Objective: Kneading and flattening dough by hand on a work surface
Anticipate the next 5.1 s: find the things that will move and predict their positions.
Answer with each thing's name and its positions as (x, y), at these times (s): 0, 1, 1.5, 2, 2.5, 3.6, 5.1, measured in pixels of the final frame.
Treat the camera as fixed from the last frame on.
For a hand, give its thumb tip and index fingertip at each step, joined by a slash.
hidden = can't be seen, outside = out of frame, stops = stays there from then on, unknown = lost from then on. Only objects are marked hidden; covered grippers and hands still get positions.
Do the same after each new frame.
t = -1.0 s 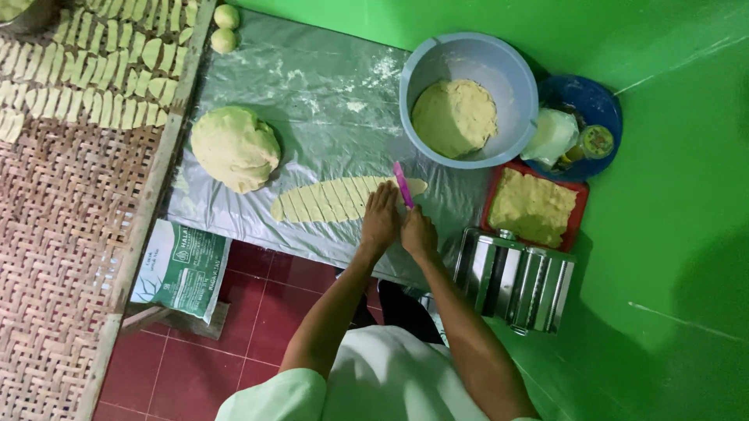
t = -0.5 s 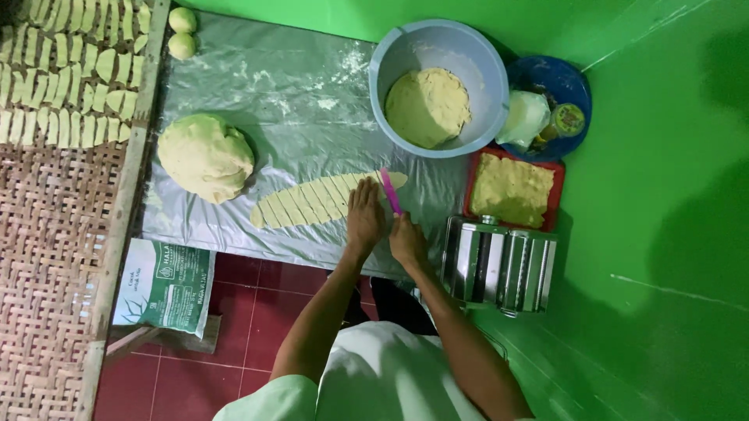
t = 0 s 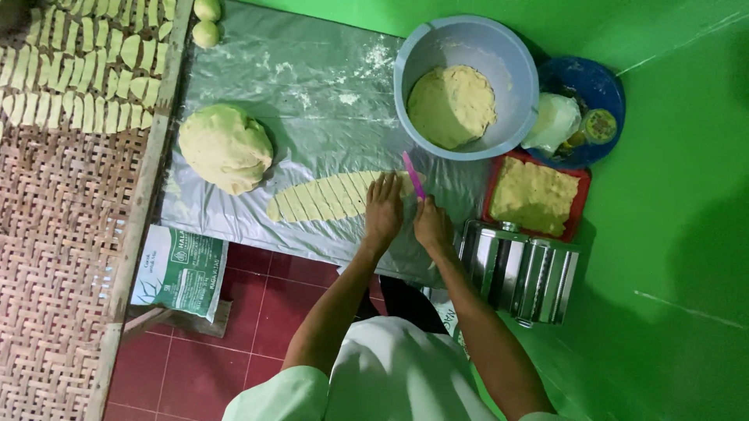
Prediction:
pink plastic spatula: (417, 185) (426, 191) (427, 182) (429, 197) (440, 204) (402, 238) (390, 237)
left hand: (398, 199)/(401, 177) (398, 188)/(400, 161) (395, 219)/(390, 193) (391, 225)/(389, 200) (388, 230)/(382, 203) (289, 201)/(280, 194) (282, 217)/(273, 209)
right hand: (420, 199)/(423, 209) (429, 208)/(431, 219) (427, 198)/(432, 208) (433, 215)/(435, 223) (443, 221)/(441, 227) (419, 247)/(420, 236) (282, 205)/(282, 201)

